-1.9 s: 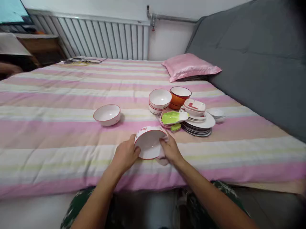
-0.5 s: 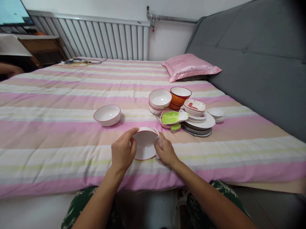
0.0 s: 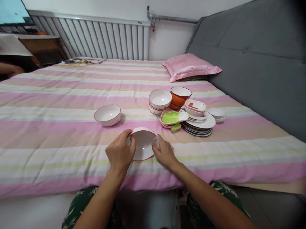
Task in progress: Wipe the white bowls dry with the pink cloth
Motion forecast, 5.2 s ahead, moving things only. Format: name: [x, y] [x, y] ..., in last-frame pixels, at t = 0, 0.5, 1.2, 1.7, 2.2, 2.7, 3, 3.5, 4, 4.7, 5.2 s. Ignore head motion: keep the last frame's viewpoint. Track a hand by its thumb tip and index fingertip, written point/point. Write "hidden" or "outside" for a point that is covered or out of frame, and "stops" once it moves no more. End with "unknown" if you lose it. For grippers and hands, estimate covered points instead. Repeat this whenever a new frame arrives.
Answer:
pink cloth: [156, 143] [161, 145] [157, 140] [157, 141] [155, 142] [157, 142] [156, 138] [156, 140] [159, 147] [164, 142] [156, 142]
left hand: [130, 136]/[131, 131] [131, 137]/[135, 129] [145, 143]/[149, 130] [144, 143]/[141, 131] [137, 138]/[133, 134] [141, 142]/[137, 134] [143, 143]/[139, 133] [142, 148]/[142, 130] [135, 136]/[134, 129] [148, 148]/[143, 132] [150, 149]/[145, 132]
right hand: [154, 144]/[153, 136] [159, 142]/[155, 126] [159, 145]/[152, 128] [154, 144]/[152, 128] [150, 146]/[151, 131] [154, 144]/[153, 130] [158, 143]/[152, 129] [153, 148]/[150, 129] [156, 141]/[156, 140] [166, 136]/[167, 135] [165, 141]/[158, 130]

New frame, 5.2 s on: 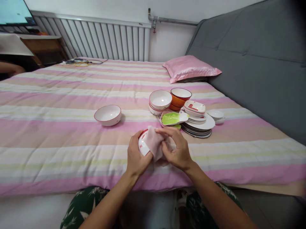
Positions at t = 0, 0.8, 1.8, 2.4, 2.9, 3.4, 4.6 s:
white red-rimmed bowl with floral print: [146, 143] [155, 150] [156, 147] [155, 146] [155, 145] [156, 147] [156, 148]
pink cloth: [156, 142] [165, 150] [167, 145] [168, 142] [168, 144] [168, 144] [166, 146]
left hand: [150, 149]/[145, 132] [155, 160]/[154, 136] [154, 157]/[152, 135] [154, 156]/[151, 135] [153, 155]/[150, 135] [156, 157]/[153, 133] [155, 159]/[154, 136]
right hand: [164, 142]/[158, 131] [163, 143]/[155, 136] [158, 144]/[157, 131] [160, 140]/[157, 131] [160, 140]/[156, 134] [165, 139]/[161, 129] [165, 138]/[157, 131]

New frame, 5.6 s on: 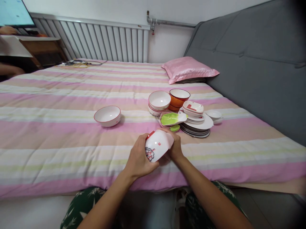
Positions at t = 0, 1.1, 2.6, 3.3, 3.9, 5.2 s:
pink cloth: [169, 141] [162, 148] [170, 140] [164, 148] [164, 146] [169, 140]
left hand: [155, 157]/[153, 135] [155, 160]/[153, 133] [158, 158]/[154, 133] [162, 159]/[153, 132] [155, 161]/[153, 133] [157, 159]/[154, 132]
right hand: [161, 139]/[158, 131] [165, 139]/[155, 133] [162, 138]/[159, 131] [167, 138]/[159, 132] [165, 137]/[158, 131] [163, 138]/[159, 130]

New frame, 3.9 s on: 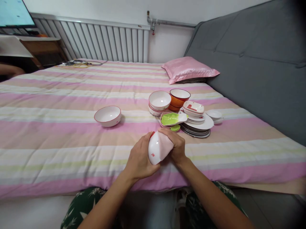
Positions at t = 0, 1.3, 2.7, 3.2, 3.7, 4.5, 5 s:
white red-rimmed bowl with floral print: [156, 148] [158, 146] [144, 138] stops
pink cloth: [165, 146] [169, 140] [166, 143] [163, 142] [163, 142] [165, 140] [166, 139]
left hand: [155, 161]/[154, 133] [157, 159]/[154, 132] [141, 143]/[138, 134] [141, 144]/[139, 135] [142, 144]/[138, 134] [144, 144]/[138, 135] [145, 143]/[139, 134]
right hand: [165, 137]/[159, 131] [163, 138]/[160, 130] [169, 131]/[176, 124] [146, 153]/[143, 140] [148, 149]/[146, 148] [149, 153]/[141, 153] [151, 148]/[144, 143]

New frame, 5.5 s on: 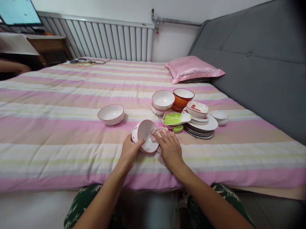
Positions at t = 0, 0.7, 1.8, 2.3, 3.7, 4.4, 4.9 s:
white red-rimmed bowl with floral print: [146, 136] [146, 134] [152, 141] [149, 146] [154, 143] [155, 143] [152, 141]
pink cloth: [164, 137] [165, 158] stops
left hand: [144, 139]/[140, 134] [136, 137]/[140, 129] [137, 132]/[144, 126] [136, 131]/[145, 131] [142, 132]/[149, 133] [145, 134]/[148, 134] [142, 137]/[147, 133]
right hand: [161, 143]/[154, 134] [165, 137]/[161, 125] [162, 137]/[157, 134] [159, 145]/[155, 134] [166, 130]/[155, 132] [166, 130]/[155, 134] [169, 129]/[155, 133]

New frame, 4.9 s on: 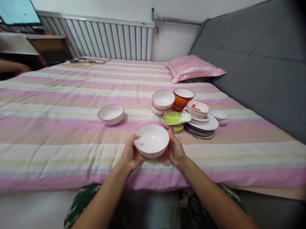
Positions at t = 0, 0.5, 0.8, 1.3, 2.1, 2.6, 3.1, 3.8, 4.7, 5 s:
white red-rimmed bowl with floral print: [152, 141] [152, 140] [156, 140] [153, 144] [147, 135] [148, 134] stops
left hand: [142, 137]/[147, 133] [142, 134]/[147, 132] [142, 132]/[149, 133] [141, 137]/[145, 136] [138, 133]/[141, 130] [138, 133]/[141, 132] [139, 134]/[139, 142] [139, 135]/[142, 138] stops
right hand: [169, 129]/[155, 133] [167, 131]/[155, 134] [169, 131]/[160, 130] [168, 131]/[157, 133] [162, 134]/[156, 136] [163, 133]/[156, 134] [165, 132]/[157, 133] stops

